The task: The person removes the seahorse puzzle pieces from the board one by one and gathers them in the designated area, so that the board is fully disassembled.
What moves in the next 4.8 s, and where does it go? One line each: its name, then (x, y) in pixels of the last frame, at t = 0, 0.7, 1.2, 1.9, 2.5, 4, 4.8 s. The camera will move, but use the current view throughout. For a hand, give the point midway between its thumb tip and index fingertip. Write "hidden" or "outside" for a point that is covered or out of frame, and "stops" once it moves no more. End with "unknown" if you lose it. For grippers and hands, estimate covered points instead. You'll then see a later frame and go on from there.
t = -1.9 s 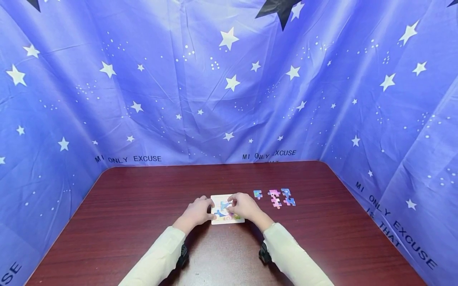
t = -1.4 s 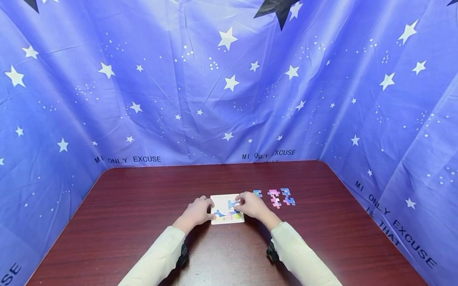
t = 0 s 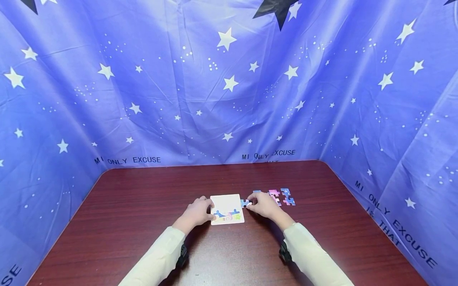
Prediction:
blue and white puzzle piece: (245, 203) (252, 203) (256, 204) (260, 205) stops
right hand: (251, 205) (257, 206) (261, 205) (265, 206) (266, 207) (265, 205) (261, 207)

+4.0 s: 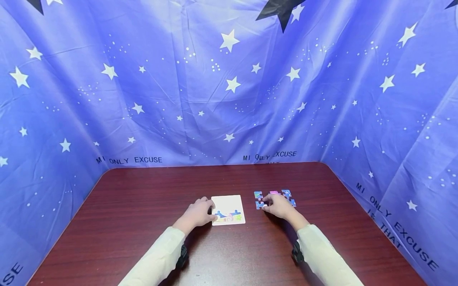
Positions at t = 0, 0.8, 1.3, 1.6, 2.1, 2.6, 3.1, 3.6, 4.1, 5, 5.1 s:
left hand: (218, 216) (221, 216) (223, 220) (226, 221) stops
right hand: (266, 206) (262, 208) (255, 212) (250, 214) (245, 215) (242, 217) (241, 218) (241, 218) (243, 217) stops

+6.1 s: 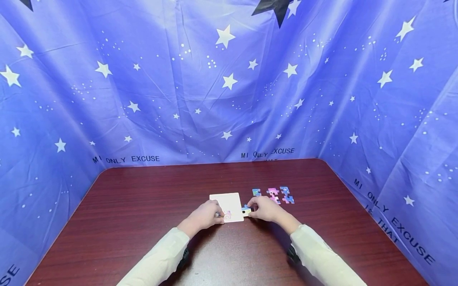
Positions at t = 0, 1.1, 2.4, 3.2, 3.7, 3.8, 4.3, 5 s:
blue and yellow-green puzzle piece: (246, 211) (259, 214) (270, 214) (279, 214) (286, 213) (287, 213) (291, 213) (292, 211)
right hand: (251, 213) (264, 215) (276, 215) (285, 215) (292, 215) (294, 215) (297, 216) (298, 213)

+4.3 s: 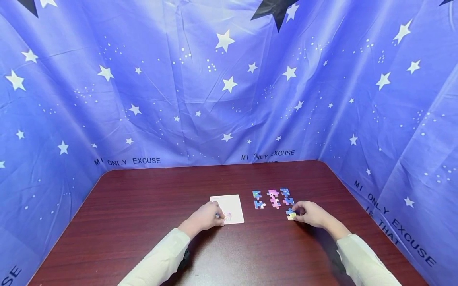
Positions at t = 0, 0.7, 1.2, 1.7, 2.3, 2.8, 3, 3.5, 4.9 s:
left hand: (227, 223) (227, 223) (226, 223) (226, 223) (226, 222) (225, 221) (223, 220) (219, 219) (216, 219)
right hand: (297, 217) (298, 215) (299, 214) (299, 214) (299, 212) (290, 210) (285, 210) (271, 207) (233, 214)

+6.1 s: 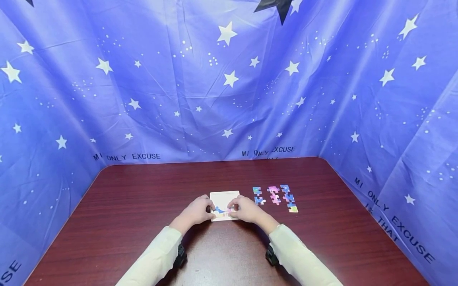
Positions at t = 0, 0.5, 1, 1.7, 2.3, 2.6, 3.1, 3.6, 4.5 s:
pale pink puzzle piece: (228, 213) (229, 212) (228, 212) (229, 211) (229, 211) (229, 211) (232, 211) (237, 211) (252, 210)
right hand: (231, 213) (232, 213) (233, 213) (233, 214) (234, 213) (236, 213) (239, 212) (244, 212) (260, 213)

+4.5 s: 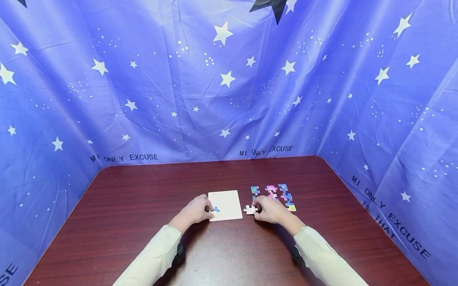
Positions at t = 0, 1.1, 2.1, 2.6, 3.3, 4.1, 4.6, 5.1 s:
pale pink puzzle piece: (250, 210) (265, 209) (274, 209) (276, 209) (276, 208) (277, 208) (276, 208) hidden
right hand: (258, 212) (273, 211) (283, 210) (285, 210) (284, 209) (284, 210) (281, 208) (273, 207)

